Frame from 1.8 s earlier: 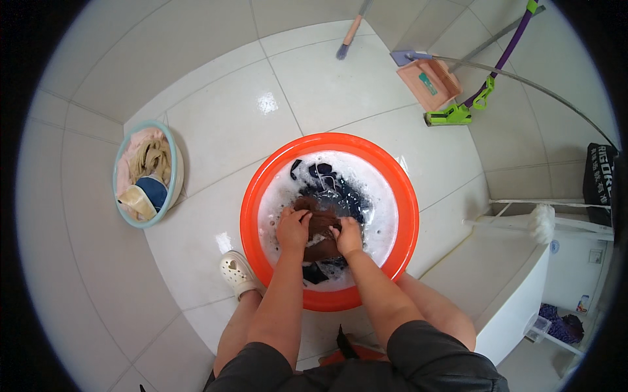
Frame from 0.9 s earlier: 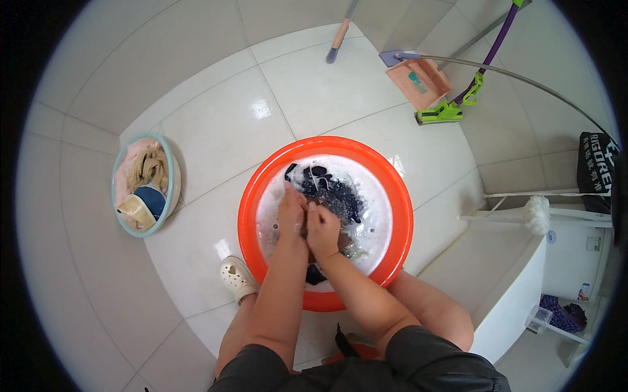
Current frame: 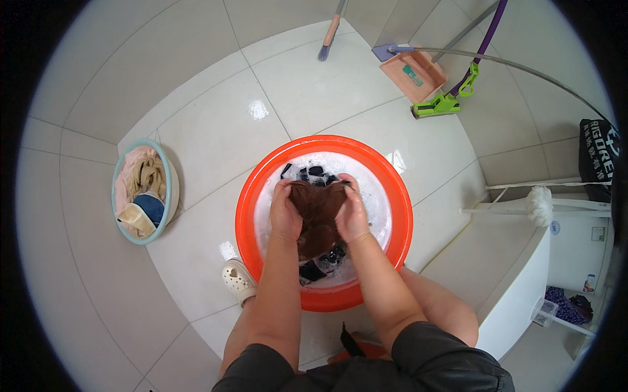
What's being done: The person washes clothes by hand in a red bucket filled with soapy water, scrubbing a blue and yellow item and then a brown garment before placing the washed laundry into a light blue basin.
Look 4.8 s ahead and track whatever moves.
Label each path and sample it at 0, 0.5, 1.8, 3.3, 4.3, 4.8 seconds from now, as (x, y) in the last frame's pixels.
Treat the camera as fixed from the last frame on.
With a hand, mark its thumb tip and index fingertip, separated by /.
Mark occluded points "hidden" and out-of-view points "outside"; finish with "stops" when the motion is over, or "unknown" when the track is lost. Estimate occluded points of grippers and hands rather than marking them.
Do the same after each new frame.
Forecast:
brown garment: (318, 213) (337, 231) (315, 245) (337, 249) (316, 233) (315, 279)
left hand: (286, 182)/(295, 179) (289, 184)/(301, 197) (297, 189)/(311, 193) (231, 204)/(243, 185) (285, 213)/(291, 215) (287, 236)/(312, 237)
right hand: (345, 190)/(340, 182) (300, 205)/(303, 214) (308, 196)/(312, 205) (434, 191)/(435, 174) (340, 203)/(333, 207) (301, 276)/(308, 274)

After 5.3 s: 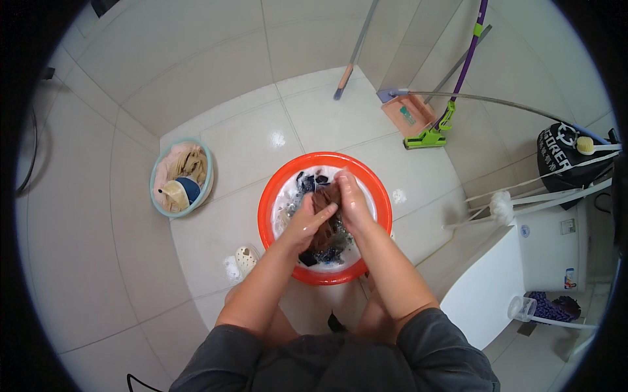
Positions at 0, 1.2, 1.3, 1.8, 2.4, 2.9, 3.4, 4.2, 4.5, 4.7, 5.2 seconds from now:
brown garment: (326, 211) (318, 201) (317, 202) (305, 197) (317, 191) (295, 195) (291, 199) (291, 198) (316, 195) (330, 192) (329, 201)
left hand: (330, 204)/(331, 195) (306, 188)/(314, 186) (306, 186)/(312, 186) (288, 172)/(300, 172) (324, 202)/(323, 187) (261, 171)/(278, 167) (290, 180)/(297, 184) (292, 184)/(306, 188) (290, 180)/(315, 179) (295, 184)/(315, 193) (325, 212)/(320, 176)
right hand: (339, 178)/(330, 182) (320, 187)/(321, 193) (320, 188)/(320, 195) (316, 193)/(309, 191) (323, 180)/(327, 183) (331, 210)/(329, 196) (293, 214)/(301, 194) (301, 202)/(307, 200) (343, 164)/(330, 170) (349, 159)/(334, 164) (338, 172)/(327, 175)

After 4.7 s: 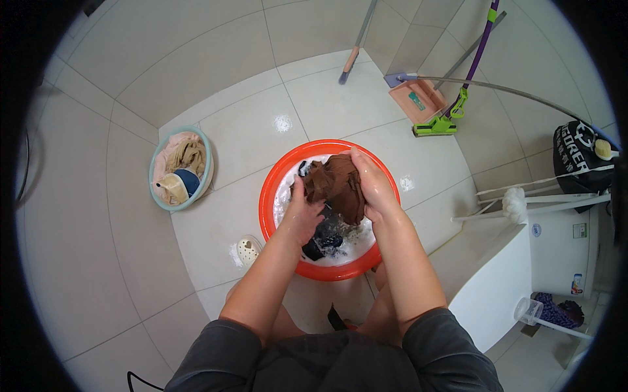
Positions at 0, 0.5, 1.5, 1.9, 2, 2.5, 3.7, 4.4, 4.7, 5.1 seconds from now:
brown garment: (335, 186) (334, 197) (328, 187) (316, 215) (323, 218) (326, 210) (314, 206) (330, 196) (311, 226) (320, 222)
left hand: (296, 177)/(318, 185) (329, 209)/(324, 168) (303, 180)/(313, 165) (309, 179)/(314, 180) (318, 185)/(322, 186) (308, 179)/(310, 180) (285, 188)/(285, 177) (308, 180)/(313, 181) (311, 186)/(316, 193) (318, 193)/(322, 196)
right hand: (356, 151)/(339, 156) (344, 166)/(331, 168) (361, 154)/(353, 146) (309, 198)/(310, 199) (324, 183)/(325, 188) (344, 168)/(345, 181) (347, 180)/(341, 181) (350, 172)/(356, 160) (315, 194)/(320, 196) (322, 195)/(323, 201)

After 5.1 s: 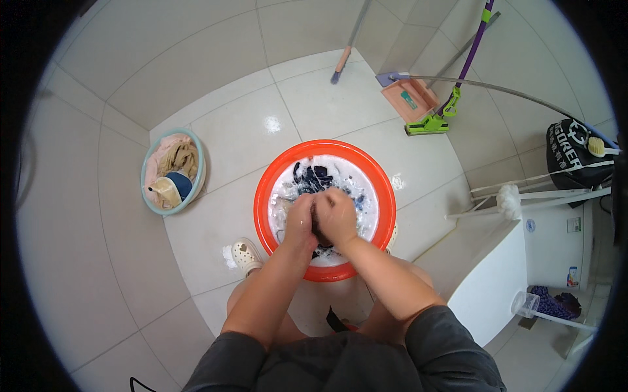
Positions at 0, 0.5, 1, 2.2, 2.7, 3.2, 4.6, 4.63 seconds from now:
brown garment: (318, 223) (311, 215) (317, 222) (321, 213) (331, 224) (318, 195) stops
left hand: (315, 194)/(320, 197) (269, 173)/(267, 165) (256, 186)/(259, 178) (308, 185)/(316, 185) (333, 202)/(329, 211) (275, 181)/(280, 175) (298, 183)/(303, 176) (299, 182)/(305, 176)
right hand: (320, 196)/(321, 202) (338, 192)/(344, 197) (333, 232)/(331, 226) (319, 187)/(320, 194) (331, 184)/(320, 197) (324, 221)/(333, 201) (342, 187)/(348, 175) (339, 180)/(347, 170)

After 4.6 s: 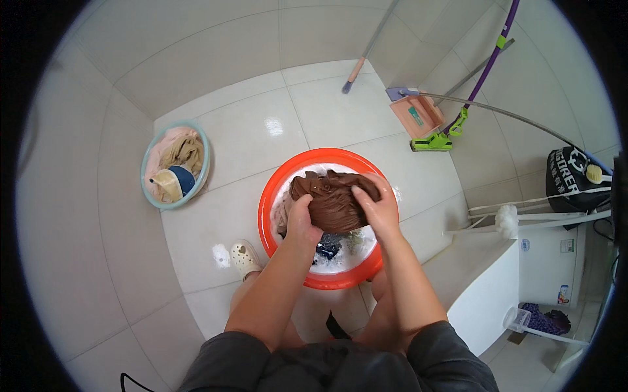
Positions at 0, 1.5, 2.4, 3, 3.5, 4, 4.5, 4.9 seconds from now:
brown garment: (334, 200) (347, 192) (345, 201) (329, 204) (334, 216) (333, 213) (317, 178) (315, 183)
left hand: (311, 189)/(317, 183) (356, 219)/(342, 175) (355, 219)/(351, 205) (336, 216)/(335, 200) (345, 234)/(341, 216) (325, 209)/(330, 208) (326, 186)/(311, 171) (310, 179)/(317, 165)
right hand: (354, 191)/(361, 181) (370, 183)/(363, 166) (340, 188)/(347, 183) (368, 182)/(366, 154) (352, 205)/(343, 191) (337, 223)/(339, 218) (340, 210)/(355, 176) (334, 209)/(350, 174)

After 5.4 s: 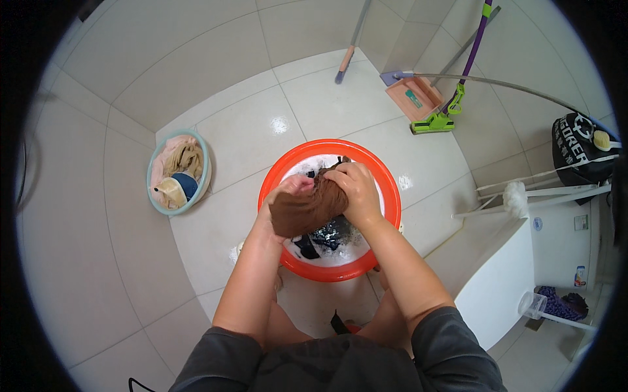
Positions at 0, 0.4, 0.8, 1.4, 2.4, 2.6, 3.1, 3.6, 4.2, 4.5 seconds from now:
brown garment: (310, 204) (317, 211) (312, 198) (325, 198) (319, 207) (313, 199) (310, 196) (319, 214) (324, 213) (334, 205)
left hand: (293, 176)/(314, 178) (319, 204)/(329, 189) (304, 192)/(331, 184) (323, 208)/(324, 192) (312, 186)/(324, 186) (297, 181)/(319, 181) (292, 176)/(305, 180) (314, 190)/(329, 197) (315, 190)/(339, 194) (345, 214)/(335, 198)
right hand: (337, 188)/(329, 176) (343, 197)/(346, 154) (335, 198)/(353, 145) (337, 200)/(338, 192) (347, 192)/(351, 153) (372, 152)/(350, 159) (350, 182)/(352, 147) (354, 168)/(347, 150) (361, 170)/(348, 149) (340, 170)/(345, 164)

